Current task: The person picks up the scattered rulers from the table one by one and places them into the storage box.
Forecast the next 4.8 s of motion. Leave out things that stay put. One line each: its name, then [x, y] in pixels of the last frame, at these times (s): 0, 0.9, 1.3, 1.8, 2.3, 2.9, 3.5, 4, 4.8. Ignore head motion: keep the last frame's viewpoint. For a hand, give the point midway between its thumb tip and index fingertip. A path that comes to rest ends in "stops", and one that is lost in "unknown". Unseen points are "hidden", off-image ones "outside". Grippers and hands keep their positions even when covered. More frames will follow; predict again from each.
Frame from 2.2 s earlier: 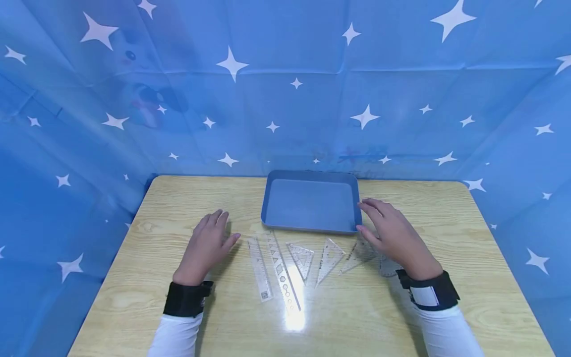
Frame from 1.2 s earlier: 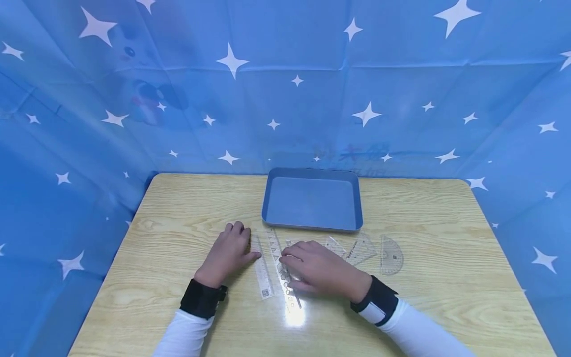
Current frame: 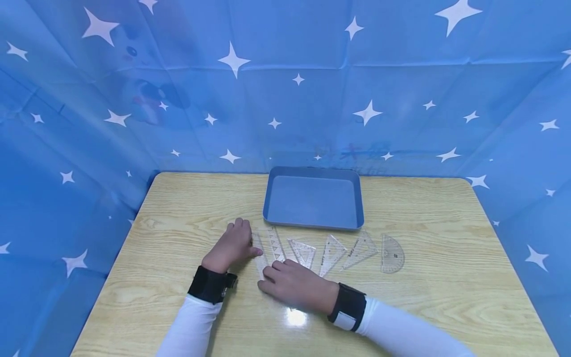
short clear straight ruler: [260, 264] [261, 261] [260, 260] [256, 261] [253, 262] [253, 265] [253, 266] [253, 263] [257, 246]
left hand: [254, 244] [254, 244] [256, 251] [250, 253] [242, 255] [241, 259] [243, 263] [243, 260] [250, 239]
right hand: [266, 286] [268, 285] [269, 283] [268, 279] [270, 264] [272, 269] [270, 266] [267, 262] [272, 239]

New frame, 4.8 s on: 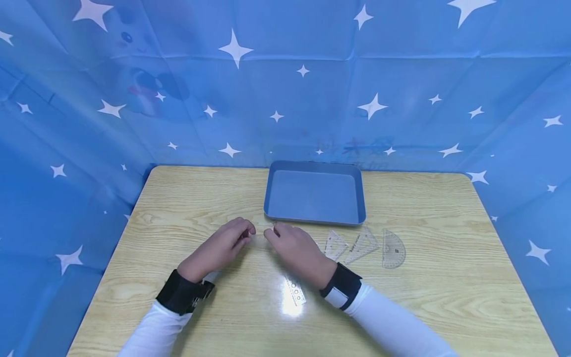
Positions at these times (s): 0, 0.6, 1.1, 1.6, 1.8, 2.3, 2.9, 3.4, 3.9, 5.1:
short clear straight ruler: [259, 243] [276, 223] [295, 208] [303, 203] [305, 203] [306, 208] [306, 209] [306, 211] [301, 210] [301, 210]
long clear stencil ruler: [292, 283] [292, 283] [292, 283] [292, 283] [292, 283] [292, 283] [292, 283] [292, 283] [292, 283] [285, 263]
left hand: [252, 236] [263, 220] [278, 205] [287, 200] [289, 202] [292, 203] [292, 207] [293, 208] [286, 201] [282, 241]
right hand: [274, 235] [289, 221] [304, 209] [313, 205] [314, 205] [316, 209] [316, 212] [317, 212] [297, 216] [289, 277]

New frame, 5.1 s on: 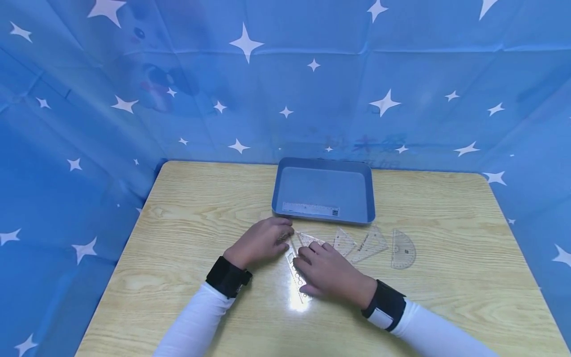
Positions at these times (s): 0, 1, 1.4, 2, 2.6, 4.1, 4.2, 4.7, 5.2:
long clear stencil ruler: [293, 263] [288, 260] [289, 262] [289, 259] [290, 260] [291, 258] [293, 251] [308, 223] [317, 200]
left hand: [290, 238] [276, 247] [269, 249] [266, 250] [274, 253] [273, 244] [275, 239] [290, 223] [299, 203]
right hand: [296, 274] [294, 267] [305, 268] [308, 264] [309, 263] [307, 254] [308, 250] [324, 219] [332, 198]

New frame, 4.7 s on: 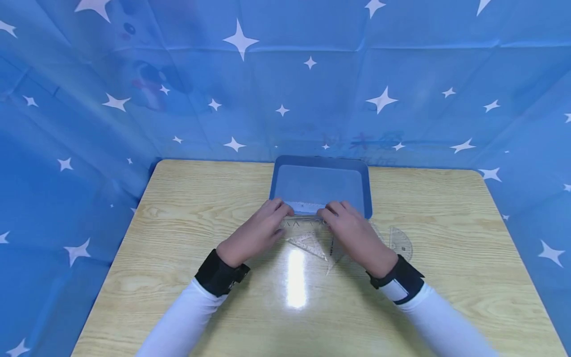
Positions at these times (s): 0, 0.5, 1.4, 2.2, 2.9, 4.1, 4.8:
long clear stencil ruler: [305, 222] [314, 199] [321, 192] stops
left hand: [287, 222] [296, 201] [304, 194] [306, 196] [305, 196] [298, 217] [294, 244]
right hand: [321, 218] [329, 197] [334, 186] [339, 189] [336, 186] [317, 228] [312, 242]

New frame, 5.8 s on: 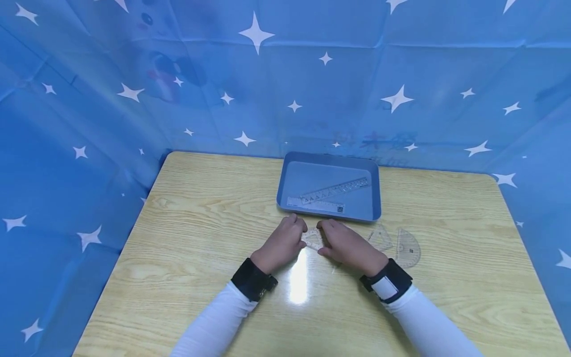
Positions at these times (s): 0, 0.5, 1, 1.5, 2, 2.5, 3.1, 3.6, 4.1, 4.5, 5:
clear triangular set square: [313, 239] [313, 243] [313, 243] [312, 237] [310, 224] [308, 206] [312, 191] [312, 184] [310, 178] stops
left hand: [304, 237] [304, 239] [304, 238] [301, 232] [300, 218] [303, 204] [303, 185] [304, 181] [303, 174] [301, 171] [300, 178]
right hand: [316, 238] [317, 243] [316, 243] [319, 241] [320, 223] [316, 206] [317, 192] [316, 186] [314, 177] [316, 178] [334, 176]

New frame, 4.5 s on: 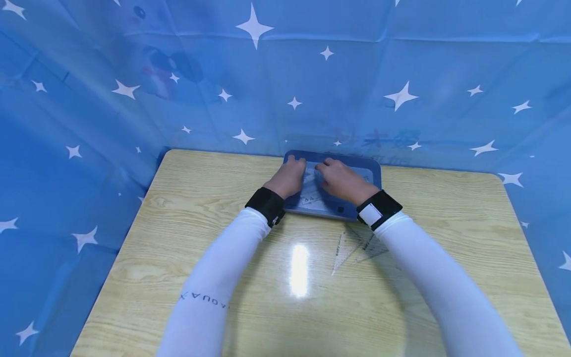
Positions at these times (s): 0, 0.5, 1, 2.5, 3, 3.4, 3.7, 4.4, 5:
clear narrow triangular set square: [344, 248] [344, 248] [344, 248] [344, 248] [337, 254] [331, 255] [328, 252] [328, 245] [327, 243]
left hand: [301, 170] [300, 177] [301, 176] [333, 205] [341, 234] [332, 239] [328, 239] [321, 243] [318, 242]
right hand: [316, 178] [335, 175] [347, 178] [346, 237] [339, 248] [331, 252] [327, 255] [331, 245] [329, 242]

